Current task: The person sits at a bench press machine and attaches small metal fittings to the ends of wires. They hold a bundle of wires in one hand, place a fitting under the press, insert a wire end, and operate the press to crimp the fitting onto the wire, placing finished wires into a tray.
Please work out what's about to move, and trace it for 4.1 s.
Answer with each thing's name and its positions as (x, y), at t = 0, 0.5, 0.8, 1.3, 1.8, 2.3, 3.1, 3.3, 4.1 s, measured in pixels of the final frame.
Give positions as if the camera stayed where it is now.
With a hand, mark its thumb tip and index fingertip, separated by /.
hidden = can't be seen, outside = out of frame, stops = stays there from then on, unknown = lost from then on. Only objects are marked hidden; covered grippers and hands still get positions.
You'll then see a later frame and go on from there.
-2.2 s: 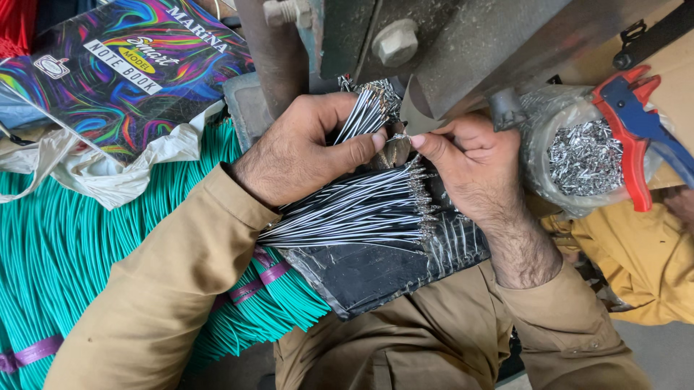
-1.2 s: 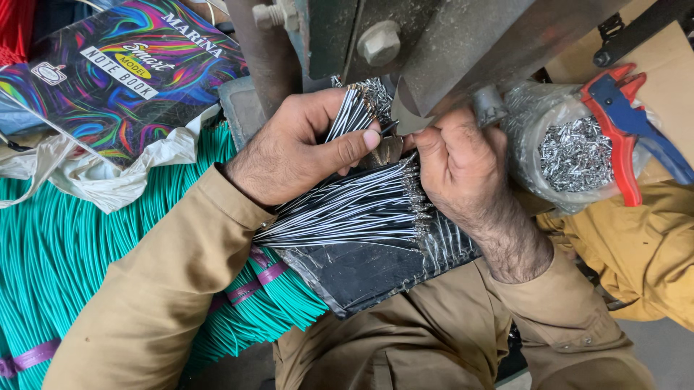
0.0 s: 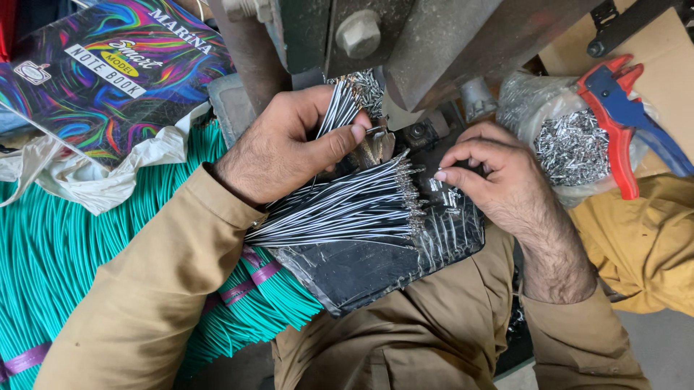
small metal fitting: hidden (442, 165) (454, 149) (402, 130) (390, 132) (391, 136) hidden hidden hidden
small metal fitting: hidden hidden hidden hidden hidden hidden (452, 156) (426, 125) (392, 130)
right hand: (443, 178)/(448, 165) (443, 175)/(453, 161) (453, 151)/(470, 147) (411, 127)/(411, 121) (403, 129)/(401, 121) (410, 148)/(407, 135) (461, 153)/(458, 145) (441, 135)/(437, 129) (403, 130)/(401, 121)

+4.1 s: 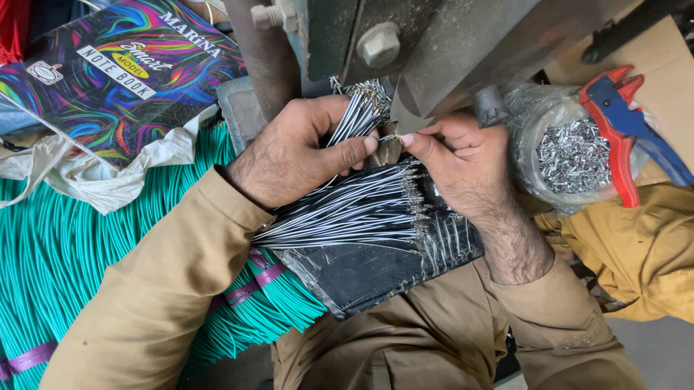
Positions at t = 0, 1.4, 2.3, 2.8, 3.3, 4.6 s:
small metal fitting: hidden (442, 165) (448, 173) (435, 132) (396, 138) hidden
right hand: (407, 137)/(405, 128) (452, 176)/(450, 160) (457, 177)/(461, 169) (446, 138)/(446, 131) (409, 139)/(408, 131) (425, 141)/(425, 138)

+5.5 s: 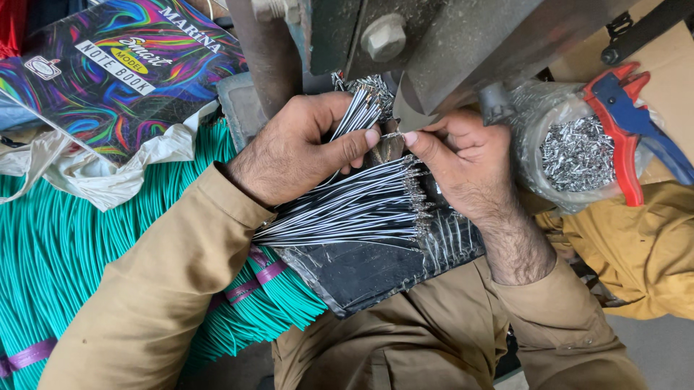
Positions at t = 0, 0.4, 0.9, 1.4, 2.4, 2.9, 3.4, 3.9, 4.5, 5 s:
small metal fitting: hidden hidden (441, 184) (459, 141) (402, 138) hidden hidden hidden hidden hidden
small metal fitting: hidden hidden hidden hidden hidden (438, 190) (434, 133) (401, 137) (430, 172) hidden
left hand: (377, 140)/(373, 143) (382, 162)/(377, 146) (380, 151)/(383, 137) (380, 151)/(385, 136) (378, 153)/(382, 139) (376, 146)/(376, 143) (379, 147)/(384, 134) (375, 146)/(380, 139) (379, 173)/(377, 150) (376, 152)/(380, 138)
right hand: (410, 136)/(409, 128) (454, 179)/(453, 164) (440, 189)/(451, 174) (465, 139)/(465, 131) (418, 148)/(414, 138) (450, 188)/(446, 180) (450, 141)/(446, 135) (418, 139)/(417, 132) (460, 174)/(453, 162) (462, 163)/(458, 153)

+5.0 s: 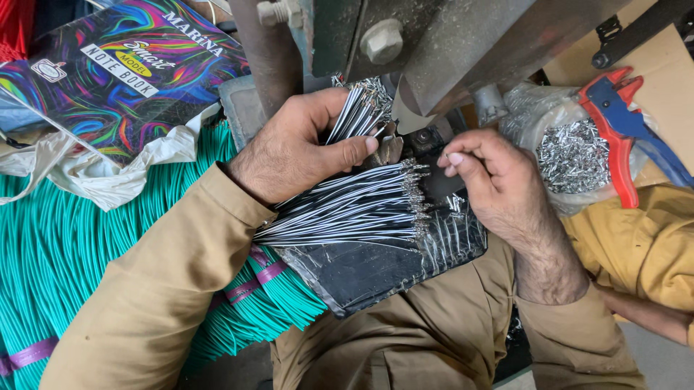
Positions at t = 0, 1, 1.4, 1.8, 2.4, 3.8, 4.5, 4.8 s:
small metal fitting: (447, 158) (397, 135) hidden hidden hidden hidden hidden hidden
small metal fitting: hidden hidden hidden (452, 193) (406, 134) hidden hidden hidden
small metal fitting: hidden hidden hidden hidden hidden (450, 203) (426, 130) (402, 133)
left hand: (373, 147)/(377, 135) (375, 144)/(376, 138) (379, 160)/(378, 147) (376, 151)/(379, 141) (373, 143)/(376, 134) (380, 143)/(382, 134) (374, 144)/(377, 137) (371, 140)/(376, 136)
right hand: (451, 158)/(447, 150) (410, 141)/(408, 132) (464, 198)/(453, 183) (461, 202)/(459, 186) (428, 137)/(430, 133) (459, 216)/(450, 194) (438, 137)/(436, 134) (416, 134)/(420, 128)

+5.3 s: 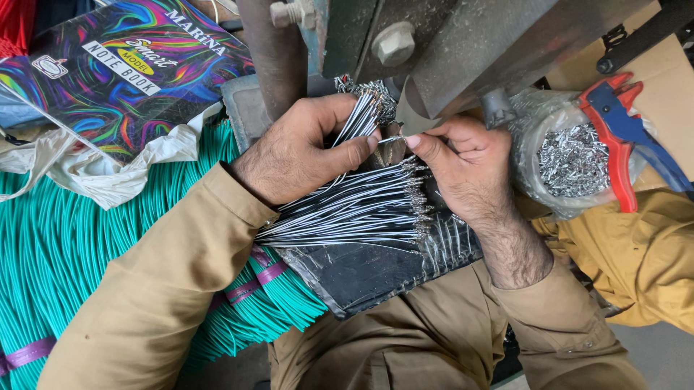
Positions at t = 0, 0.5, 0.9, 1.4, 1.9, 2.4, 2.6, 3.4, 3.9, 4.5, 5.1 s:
bundle of black-and-white striped wires: (360, 119) (369, 136) (363, 119) (365, 119) (364, 118) (366, 123) (363, 119) (362, 110) stops
small metal fitting: hidden hidden hidden hidden hidden hidden (433, 186) (398, 132) (396, 132) hidden hidden
small metal fitting: hidden hidden hidden hidden hidden hidden hidden hidden hidden (450, 205) (421, 128)
left hand: (373, 148)/(377, 138) (383, 163)/(386, 153) (377, 153)/(379, 139) (380, 145)/(375, 145) (378, 147)/(376, 144) (380, 153)/(377, 142) (378, 147)/(376, 142) (373, 137)/(375, 130) (376, 138)/(373, 137) (378, 138)/(371, 139) (373, 139)/(377, 130)
right hand: (412, 139)/(412, 131) (424, 126)/(431, 128) (417, 134)/(419, 129) (411, 139)/(411, 132) (408, 137)/(407, 129) (445, 195)/(443, 180) (442, 190)/(444, 179) (413, 134)/(412, 123) (409, 135)/(408, 129) (457, 214)/(453, 195) (433, 133)/(434, 130)

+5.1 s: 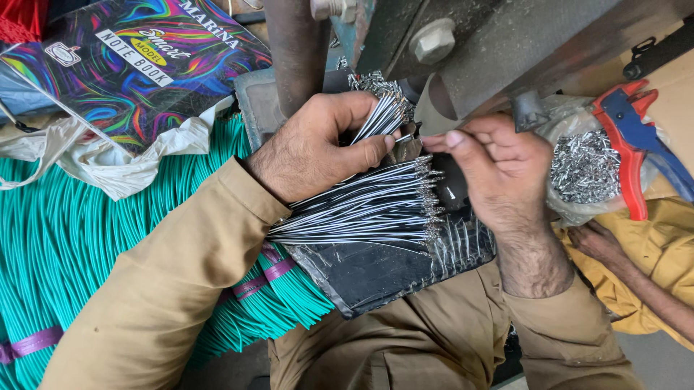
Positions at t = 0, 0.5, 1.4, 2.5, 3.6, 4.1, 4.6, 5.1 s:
bundle of black-and-white striped wires: (383, 118) (379, 117) (381, 128) (381, 118) (391, 149) (405, 207) (396, 161) (386, 133)
pinch of small metal fittings: hidden hidden hidden hidden hidden (569, 166) (513, 187) (459, 203)
small metal fitting: (436, 136) (414, 138) (426, 163) hidden hidden hidden hidden hidden
left hand: (390, 147)/(393, 138) (388, 146)/(394, 132) (394, 167)/(393, 146) (387, 152)/(393, 136) (397, 175)/(393, 157) (399, 226)/(396, 204) (411, 188)/(415, 181) (396, 159)/(398, 153)
right hand: (447, 142)/(449, 139) (429, 138)/(426, 128) (447, 167)/(443, 157) (438, 138)/(438, 135) (536, 157)/(536, 149) (575, 167)/(575, 155) (522, 187)/(514, 174) (488, 184)/(481, 159)

